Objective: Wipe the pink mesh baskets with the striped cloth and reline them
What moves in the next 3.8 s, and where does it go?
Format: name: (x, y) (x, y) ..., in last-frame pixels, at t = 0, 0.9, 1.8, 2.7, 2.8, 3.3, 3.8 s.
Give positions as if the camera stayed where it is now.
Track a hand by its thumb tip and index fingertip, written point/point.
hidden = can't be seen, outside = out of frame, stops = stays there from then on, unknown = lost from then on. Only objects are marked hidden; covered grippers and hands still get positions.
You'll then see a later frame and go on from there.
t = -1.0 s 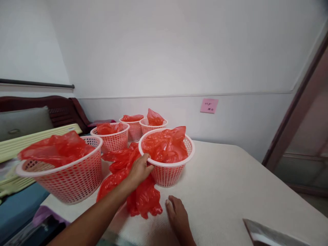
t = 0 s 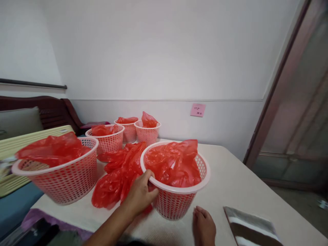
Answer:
pink mesh basket: (175, 186) (173, 187) (171, 188) (176, 194) (176, 195) (179, 193) (177, 192)
filled red plastic bag: (174, 164) (170, 168) (168, 179) (175, 178) (173, 174) (177, 171) (178, 171)
left hand: (156, 188)/(155, 183) (150, 197)/(148, 189) (146, 209)/(144, 200) (151, 208)/(150, 198) (154, 203)/(152, 193) (152, 208)/(148, 185) (144, 234)/(146, 213)

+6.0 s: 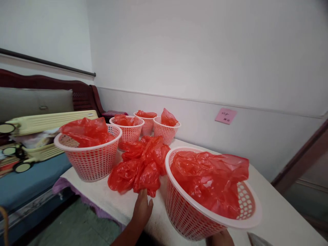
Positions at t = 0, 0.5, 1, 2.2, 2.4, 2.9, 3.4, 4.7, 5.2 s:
filled red plastic bag: (209, 180) (209, 180) (209, 180) (209, 180) (209, 180) (209, 180) (209, 180) (220, 183) (216, 185)
left hand: (149, 200)/(149, 187) (154, 217)/(156, 216) (162, 232)/(162, 235) (155, 223)/(158, 223) (158, 220)/(159, 223) (160, 222)/(158, 229) (159, 210)/(156, 211) (237, 215)/(216, 167) unknown

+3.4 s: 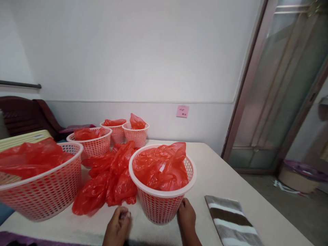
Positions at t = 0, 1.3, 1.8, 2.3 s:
filled red plastic bag: (161, 167) (169, 167) (169, 170) (168, 172)
left hand: (130, 211)/(129, 213) (179, 186)/(168, 156) unknown

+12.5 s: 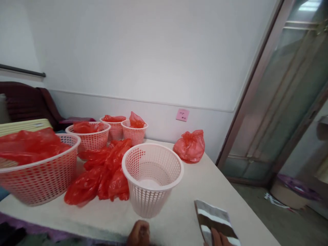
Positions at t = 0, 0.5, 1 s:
pink mesh basket: (152, 179) (152, 179) (166, 199)
left hand: (142, 224)/(145, 227) (127, 166)/(126, 164) (133, 201)/(132, 178)

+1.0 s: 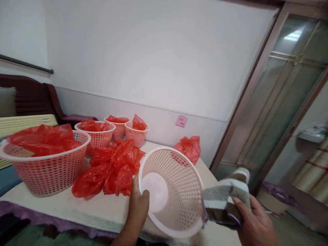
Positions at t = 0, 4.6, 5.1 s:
pink mesh basket: (170, 192) (160, 203) (168, 220)
striped cloth: (227, 200) (159, 226) (143, 217)
left hand: (146, 190)/(143, 172) outside/(142, 229) (137, 238)/(139, 231)
right hand: (230, 196)/(230, 191) (159, 230)/(152, 223) (149, 234)/(141, 220)

